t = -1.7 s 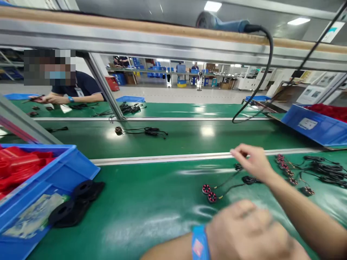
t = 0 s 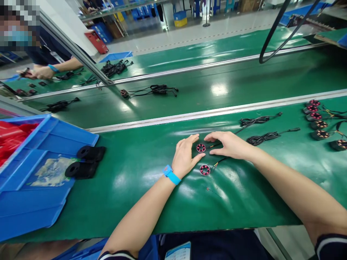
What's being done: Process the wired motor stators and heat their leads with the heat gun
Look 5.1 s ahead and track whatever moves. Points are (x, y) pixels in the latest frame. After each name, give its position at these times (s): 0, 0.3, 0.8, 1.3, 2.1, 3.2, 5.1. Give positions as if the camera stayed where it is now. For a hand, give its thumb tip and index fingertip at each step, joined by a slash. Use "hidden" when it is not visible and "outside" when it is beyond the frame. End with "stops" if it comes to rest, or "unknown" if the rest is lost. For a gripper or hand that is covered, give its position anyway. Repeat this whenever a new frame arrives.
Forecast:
pink motor stator with black cable: (201, 148) (200, 150) (203, 152) (201, 157) (199, 155) (243, 142) hidden
pink motor stator with black cable: (205, 170) (205, 170) (205, 170) (205, 170) (205, 170) (236, 155) hidden
copper motor stator with black cable: (124, 93) (124, 93) (124, 93) (124, 93) (124, 93) (124, 93) (175, 82)
copper motor stator with black cable: (126, 95) (126, 95) (126, 95) (126, 95) (126, 95) (126, 95) (180, 86)
left hand: (204, 154)/(199, 136) (200, 152)/(202, 138) (204, 155)/(202, 143) (201, 163)/(198, 156) (195, 159)/(193, 155) (182, 146)/(175, 133) (200, 160)/(193, 164)
right hand: (211, 152)/(205, 142) (209, 154)/(207, 150) (209, 146)/(208, 149) (229, 131)/(224, 129) (263, 141)/(253, 119) (342, 128)/(336, 116) (215, 83)/(219, 81)

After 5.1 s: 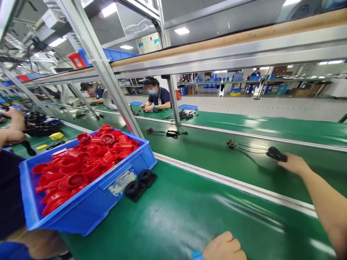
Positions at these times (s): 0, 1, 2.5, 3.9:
copper motor stator with black cable: (230, 143) (330, 206) (270, 259) (274, 259)
copper motor stator with black cable: (232, 146) outside outside outside
left hand: outside (272, 224)/(271, 204) outside outside
right hand: (276, 161)/(280, 160) outside outside unknown

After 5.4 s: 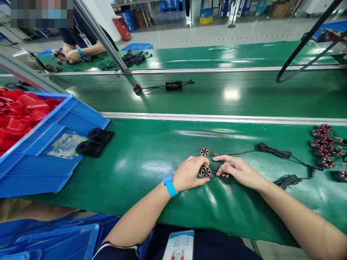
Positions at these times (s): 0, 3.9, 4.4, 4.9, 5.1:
copper motor stator with black cable: (205, 172) (201, 166) stops
copper motor stator with black cable: (137, 87) (179, 87) (182, 87) (190, 105) (183, 127)
pink motor stator with black cable: (138, 91) (182, 89) (185, 89) (192, 107) (184, 130)
left hand: (208, 181)/(209, 167) (182, 93)/(177, 85) (184, 91)/(181, 87) (193, 111)/(190, 107) (187, 133)/(183, 128)

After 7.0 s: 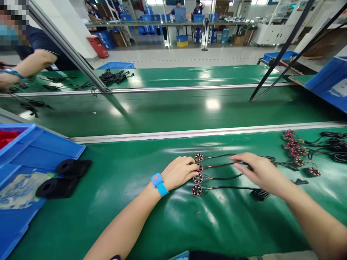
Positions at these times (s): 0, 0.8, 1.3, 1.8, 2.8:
left hand: (198, 174)/(198, 171) (201, 174)/(200, 173) (199, 175)/(199, 173) (200, 164)/(200, 154) (200, 168)/(199, 164)
right hand: (238, 165)/(232, 159) (206, 165)/(207, 169) (211, 166)/(205, 161) (208, 162)/(202, 151) (214, 163)/(210, 161)

